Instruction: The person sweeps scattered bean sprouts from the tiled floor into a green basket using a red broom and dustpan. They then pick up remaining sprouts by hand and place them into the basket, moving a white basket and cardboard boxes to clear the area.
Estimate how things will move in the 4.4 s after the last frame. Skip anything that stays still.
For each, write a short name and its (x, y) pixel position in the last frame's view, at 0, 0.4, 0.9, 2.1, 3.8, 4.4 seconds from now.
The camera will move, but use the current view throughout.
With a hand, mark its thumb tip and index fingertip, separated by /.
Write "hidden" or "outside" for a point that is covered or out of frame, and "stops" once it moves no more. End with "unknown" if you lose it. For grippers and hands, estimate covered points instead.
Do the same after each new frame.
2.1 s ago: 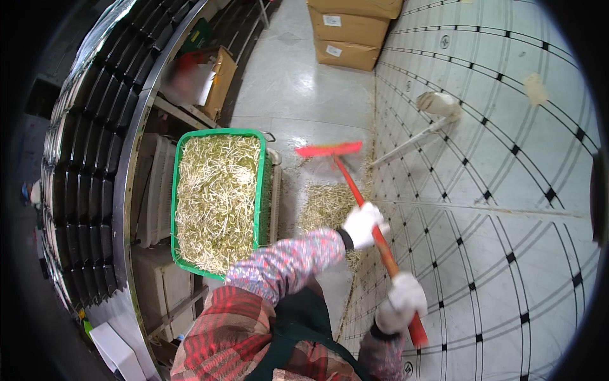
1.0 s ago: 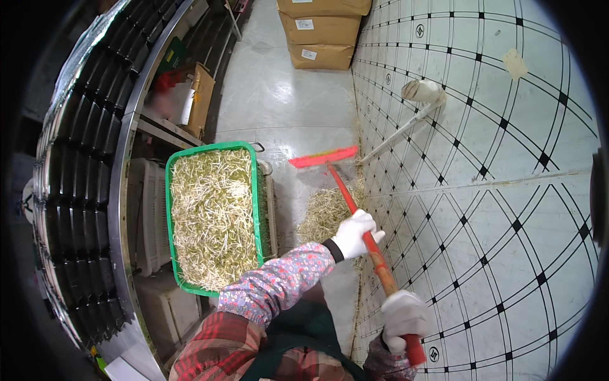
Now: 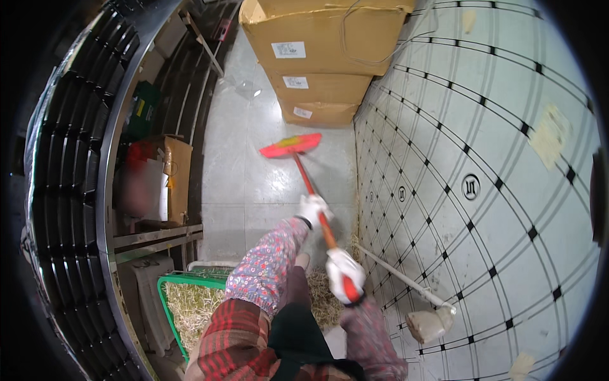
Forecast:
red broom: (310, 190) (323, 224) (283, 207) (338, 194) outside outside
left hand: (331, 215)/(323, 216) (367, 252)/(350, 257) (316, 225)/(310, 231) (365, 226)/(359, 226) outside outside
right hand: (327, 267)/(330, 268) (352, 346)/(370, 342) (315, 266)/(319, 272) (400, 278)/(398, 276) outside outside

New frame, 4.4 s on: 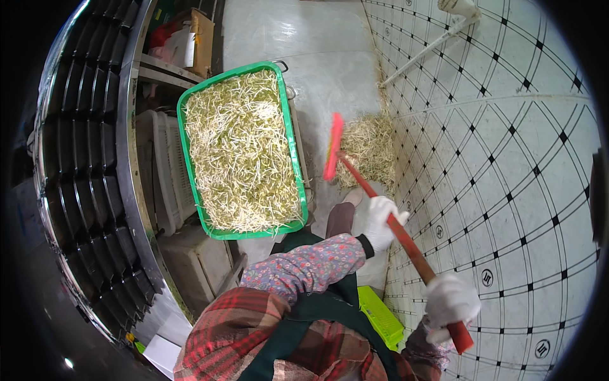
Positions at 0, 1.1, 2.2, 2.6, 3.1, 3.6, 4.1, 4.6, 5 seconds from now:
red broom: (373, 196) (404, 244) (416, 279) (402, 313) (383, 293) (364, 298) (344, 303) stops
left hand: (406, 215)/(395, 217) (410, 259)/(402, 262) (418, 300)/(411, 301) (354, 303)/(356, 291) (278, 309)/(276, 309) (264, 314)/(265, 314) (290, 331)/(298, 326) (305, 329)/(306, 328) (304, 330)/(305, 330)
right hand: (422, 296)/(437, 300) (412, 358)/(418, 356) outside (449, 356)/(444, 354) (408, 319)/(408, 320) (362, 279)/(363, 279) (261, 296)/(264, 289) (244, 315)/(237, 314) (232, 318)/(222, 313)

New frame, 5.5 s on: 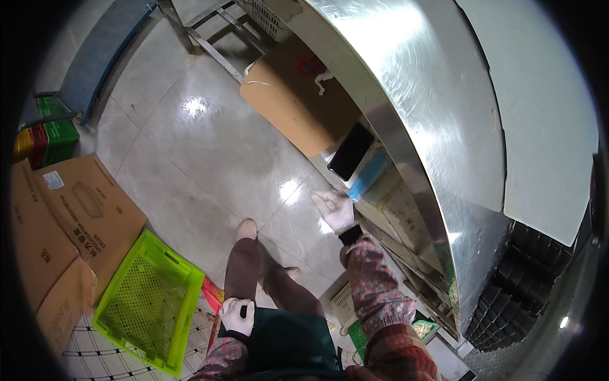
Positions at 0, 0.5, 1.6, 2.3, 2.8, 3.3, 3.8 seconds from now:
left hand: (251, 305)/(249, 305) (252, 304)/(250, 305) (251, 303)/(247, 304) (242, 296)/(239, 295) (374, 291)/(374, 272) outside (360, 380)/(368, 376)
right hand: (317, 197)/(322, 190) (328, 158)/(350, 161) (219, 189)/(212, 159) (242, 266)/(244, 267) (391, 306)/(398, 285) outside/(376, 370) outside

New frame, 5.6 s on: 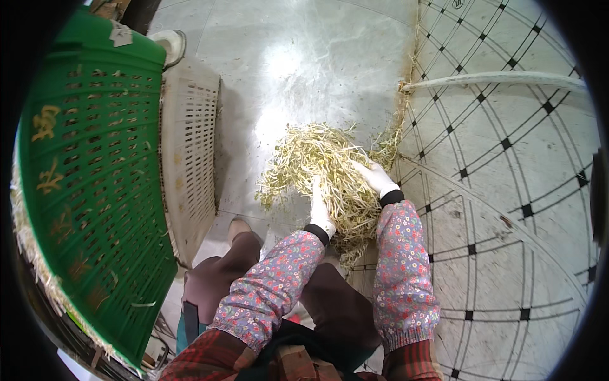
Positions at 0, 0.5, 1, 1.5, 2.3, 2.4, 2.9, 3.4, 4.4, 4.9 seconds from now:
large bunch of bean sprouts: (335, 179) (347, 245) hidden hidden hidden hidden hidden hidden hidden hidden
handful of bean sprouts: hidden hidden hidden hidden hidden hidden hidden (304, 248) (318, 242) (349, 294)
left hand: (314, 179)/(333, 176) (315, 289)/(350, 251) unknown
right hand: (350, 164)/(352, 160) (429, 238)/(410, 202) unknown

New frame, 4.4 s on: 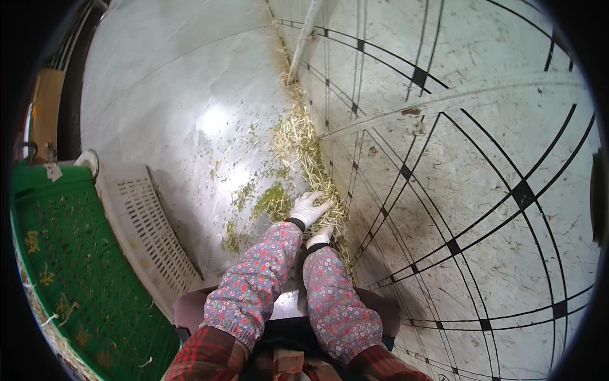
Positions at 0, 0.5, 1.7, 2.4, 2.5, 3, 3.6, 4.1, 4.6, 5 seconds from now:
handful of bean sprouts: (324, 215) (315, 245) hidden hidden hidden hidden hidden hidden hidden hidden
small handful of bean sprouts and husks: hidden hidden (305, 190) (305, 190) (305, 190) (305, 190) (327, 182) (313, 173) hidden hidden
left hand: (340, 203)/(328, 191) (337, 248)/(308, 218) (81, 322)/(64, 307) (148, 380)/(104, 338) (209, 298)/(192, 281) (283, 196)/(268, 194) (326, 141)/(314, 124) (308, 171)/(301, 166) unknown
right hand: (339, 220)/(329, 219) (371, 246)/(346, 230) (74, 328)/(59, 298) (237, 323)/(260, 298) (284, 292)/(291, 283) (319, 220)/(303, 221) (350, 219)/(338, 219) (330, 170)/(327, 166) unknown

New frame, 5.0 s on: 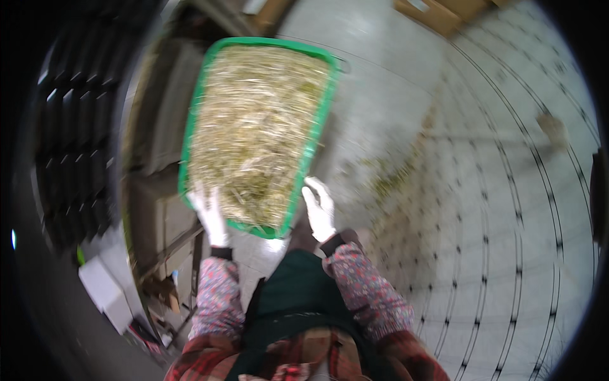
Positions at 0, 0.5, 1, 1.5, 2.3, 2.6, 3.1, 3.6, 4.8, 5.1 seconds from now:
left hand: (220, 188)/(203, 178) (319, 193)/(323, 183) (358, 178)/(357, 181) (368, 170)/(368, 157) (209, 245)/(205, 241) (233, 277)/(229, 275) (251, 293)/(250, 290) (230, 293)/(232, 291) (250, 224)/(259, 211) (248, 242)/(262, 242)
right hand: (304, 192)/(308, 182) (389, 234)/(390, 231) (391, 211)/(402, 194) (351, 297)/(350, 295) (353, 215)/(355, 212) (370, 256)/(377, 256) (375, 259)/(377, 259) (317, 245)/(324, 247) (321, 40)/(330, 56) (317, 39)/(324, 54)

